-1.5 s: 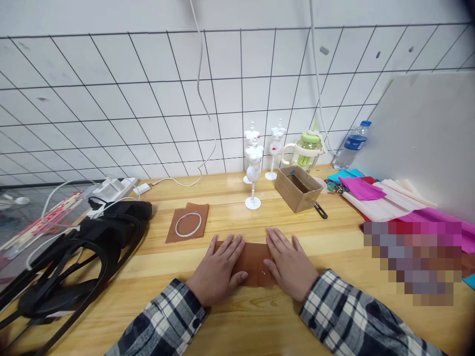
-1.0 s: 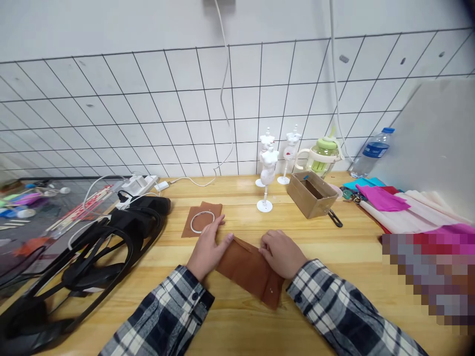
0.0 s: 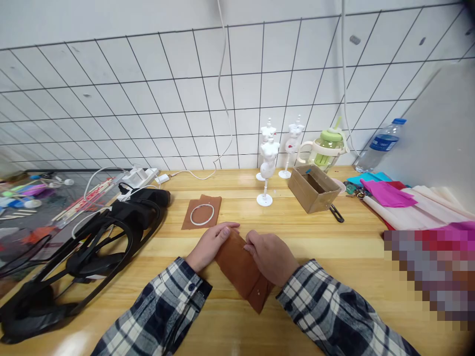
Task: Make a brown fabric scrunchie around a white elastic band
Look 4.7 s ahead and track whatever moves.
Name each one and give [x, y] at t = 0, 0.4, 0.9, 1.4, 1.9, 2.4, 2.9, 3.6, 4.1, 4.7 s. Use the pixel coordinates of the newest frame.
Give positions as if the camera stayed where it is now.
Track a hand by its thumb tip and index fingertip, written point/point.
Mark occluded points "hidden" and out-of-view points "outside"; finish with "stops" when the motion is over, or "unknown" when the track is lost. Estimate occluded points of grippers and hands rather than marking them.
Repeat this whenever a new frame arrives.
brown fabric piece: [241, 269] [239, 272] [237, 264] [240, 282] [245, 267] [249, 266] [252, 269] [254, 269] [256, 271] [257, 274]
left hand: [231, 227]/[239, 225] [237, 235]/[237, 236] [226, 228]/[227, 227] [237, 251]/[239, 254] [232, 243]/[230, 250] [248, 241]/[250, 249] [252, 253]/[258, 247] [245, 246]/[245, 248] [247, 246]/[249, 252] [247, 249]/[248, 256]
right hand: [247, 245]/[249, 248] [247, 251]/[244, 237] [249, 247]/[248, 252] [247, 261]/[244, 263] [268, 249]/[265, 249] [252, 250]/[247, 242] [253, 244]/[251, 242] [255, 243]/[252, 246] [254, 244]/[249, 244] [252, 246]/[249, 247]

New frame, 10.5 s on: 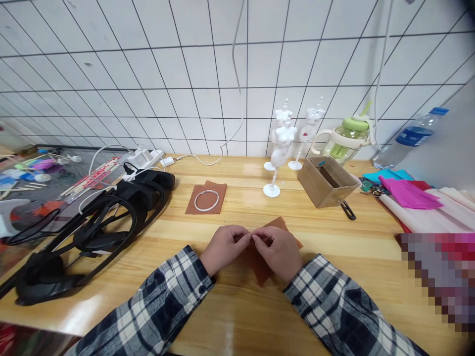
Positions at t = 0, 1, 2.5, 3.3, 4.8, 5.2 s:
brown fabric piece: [260, 263] [261, 262] [261, 259] [259, 260] [264, 261] [264, 245]
left hand: [251, 236]/[251, 245] [251, 237]/[254, 244] [250, 238]/[253, 249] [250, 238]/[250, 248] [253, 238]/[253, 250] [248, 229]/[251, 235]
right hand: [256, 237]/[251, 238] [257, 237]/[252, 237] [256, 236]/[251, 237] [255, 239]/[248, 241] [258, 235]/[257, 238] [268, 227]/[269, 231]

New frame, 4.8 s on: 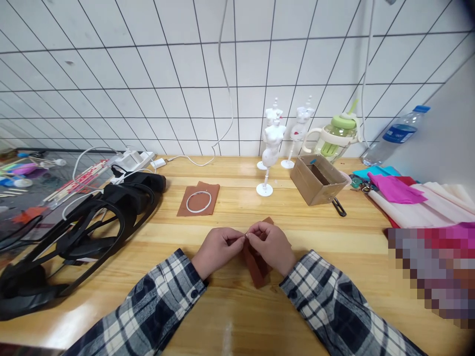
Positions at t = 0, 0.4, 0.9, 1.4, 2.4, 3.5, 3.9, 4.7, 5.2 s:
brown fabric piece: [257, 261] [257, 245] [247, 240] [247, 233] [243, 239] [247, 257] [248, 267] [252, 255] [245, 243]
thin white tape backing strip: hidden [253, 227] [256, 222] [318, 167] hidden hidden hidden hidden hidden
left hand: [245, 238]/[245, 250] [240, 229]/[244, 235] [226, 218]/[228, 224] [224, 212]/[228, 217] [228, 222]/[229, 219] [232, 218]/[240, 216] [248, 246]/[248, 244] [234, 236]/[233, 237] [224, 221]/[222, 226]
right hand: [250, 235]/[249, 238] [261, 226]/[261, 230] [270, 225]/[270, 227] [331, 170]/[329, 169] [260, 226]/[256, 224] [261, 244]/[251, 236] [262, 252]/[257, 243] [266, 239]/[266, 232] [268, 235]/[262, 225]

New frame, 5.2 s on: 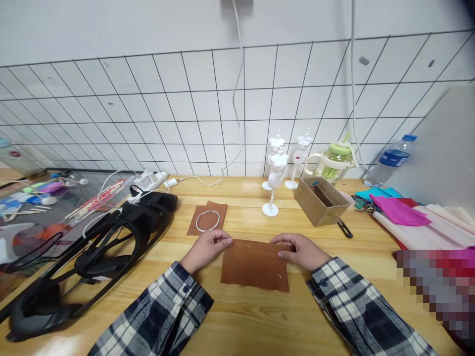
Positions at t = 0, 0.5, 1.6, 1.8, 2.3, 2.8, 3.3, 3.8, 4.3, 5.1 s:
brown fabric piece: [255, 264] [261, 258] [260, 243] [282, 214] [265, 231] [281, 253] [251, 240] [253, 238] stops
left hand: [234, 240]/[232, 245] [251, 259]/[251, 231] [239, 242]/[229, 213] [239, 243]/[235, 217] [246, 268]/[249, 258] [250, 265]/[251, 267] [243, 241]/[239, 257] [230, 241]/[233, 237] [245, 274]/[247, 248] [244, 251]/[243, 251]
right hand: [277, 256]/[271, 246] [277, 241]/[271, 232] [287, 229]/[287, 232] [289, 233]/[282, 231] [262, 256]/[250, 244] [289, 230]/[297, 202] [246, 284]/[246, 246] [264, 254]/[259, 257] [267, 256]/[260, 256] [264, 248]/[265, 241]

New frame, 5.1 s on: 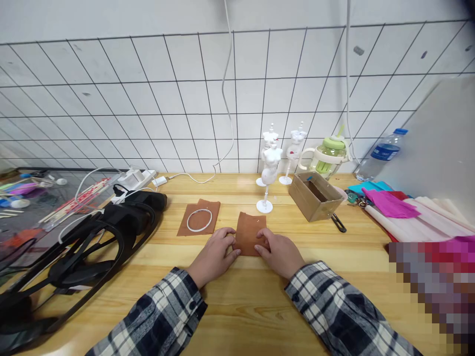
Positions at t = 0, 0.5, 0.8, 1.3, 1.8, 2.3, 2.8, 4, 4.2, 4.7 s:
left hand: [238, 251]/[236, 251] [241, 258]/[246, 257] [241, 255]/[246, 253] [242, 257]/[246, 240] [242, 256]/[241, 252] [240, 247]/[239, 247] [236, 242]/[232, 246] [239, 256]/[249, 246] [240, 255]/[247, 240] [244, 265]/[243, 241]
right hand: [258, 247]/[259, 240] [259, 248]/[263, 238] [266, 247]/[266, 236] [259, 247]/[256, 250] [260, 254]/[257, 255] [261, 250]/[258, 237] [262, 244]/[258, 232] [262, 261]/[259, 234] [265, 260]/[258, 233] [260, 248]/[255, 246]

